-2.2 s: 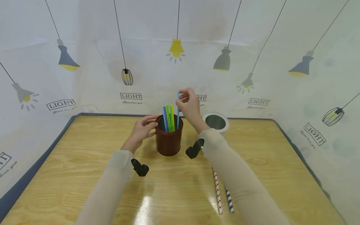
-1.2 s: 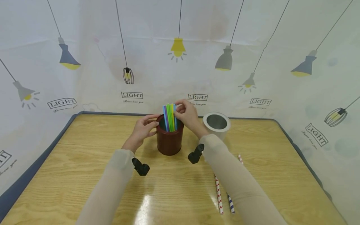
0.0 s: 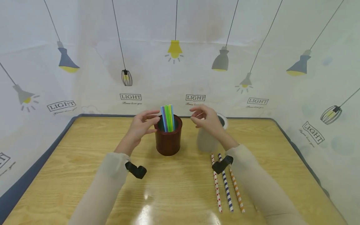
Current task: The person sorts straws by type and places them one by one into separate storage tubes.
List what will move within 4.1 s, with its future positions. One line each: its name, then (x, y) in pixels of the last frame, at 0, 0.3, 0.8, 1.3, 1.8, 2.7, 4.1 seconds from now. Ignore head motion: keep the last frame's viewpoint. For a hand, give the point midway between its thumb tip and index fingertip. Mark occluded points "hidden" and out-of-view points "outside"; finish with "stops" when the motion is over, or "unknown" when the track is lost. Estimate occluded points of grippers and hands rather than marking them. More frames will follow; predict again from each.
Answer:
pink and white striped straw: (251, 182) (251, 182) (251, 182) (251, 182) (251, 182) (249, 180) (246, 157)
left hand: (160, 114) (176, 115) (204, 113) (204, 118) stops
right hand: (190, 114) (200, 122) (226, 126) (244, 135) (240, 146) (235, 154) (236, 131)

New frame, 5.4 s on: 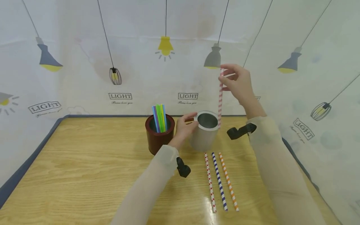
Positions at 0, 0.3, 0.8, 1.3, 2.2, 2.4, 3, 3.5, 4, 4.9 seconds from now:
pink and white striped straw: (220, 98) (214, 100) (209, 110) (206, 116) stops
right hand: (218, 74) (214, 76) (210, 93) (205, 104) (204, 104) (206, 104) (218, 112) (224, 133) (222, 146) (218, 152)

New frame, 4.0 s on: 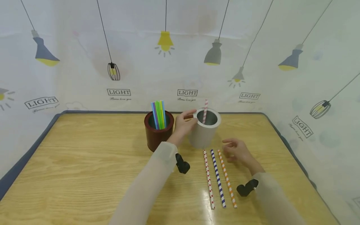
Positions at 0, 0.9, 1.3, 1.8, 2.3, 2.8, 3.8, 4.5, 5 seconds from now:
orange and white striped straw: (227, 178) (227, 178) (227, 178) (228, 178) (229, 176) (234, 165) (223, 124) (220, 101) (219, 100)
right hand: (221, 143) (217, 150) (217, 150) (218, 150) (221, 148) (225, 136) (222, 98) (220, 74) (220, 76)

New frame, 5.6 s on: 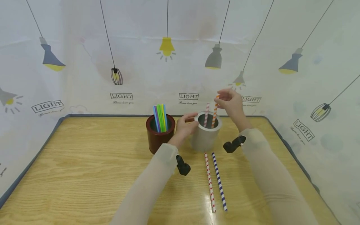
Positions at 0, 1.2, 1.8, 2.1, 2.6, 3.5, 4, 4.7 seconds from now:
right hand: (215, 97) (209, 106) (213, 103) (217, 110) (222, 123) (215, 148) (212, 152) (211, 154)

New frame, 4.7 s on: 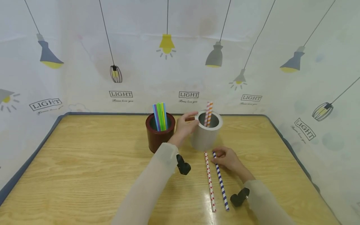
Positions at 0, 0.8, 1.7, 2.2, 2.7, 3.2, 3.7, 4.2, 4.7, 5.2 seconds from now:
navy and white striped straw: (220, 180) (222, 180) (228, 166) (228, 150) (225, 129) (224, 109) (221, 98) (220, 104) (218, 110) (216, 113)
right hand: (212, 153) (213, 152) (223, 138) (223, 124) (222, 103) (221, 84) (221, 74) (220, 83) (218, 94) (215, 102)

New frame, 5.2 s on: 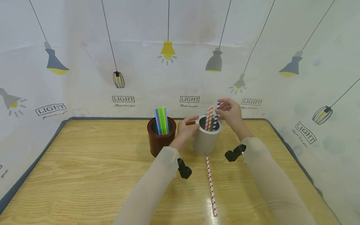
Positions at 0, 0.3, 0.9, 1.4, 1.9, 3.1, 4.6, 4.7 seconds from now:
white straw with red dots: (211, 186) (211, 186) (211, 186) (211, 186) (211, 186) (211, 185) (221, 180) (222, 177)
right hand: (215, 106) (214, 108) (212, 110) (216, 106) (221, 129) (206, 157) (209, 152) (211, 149)

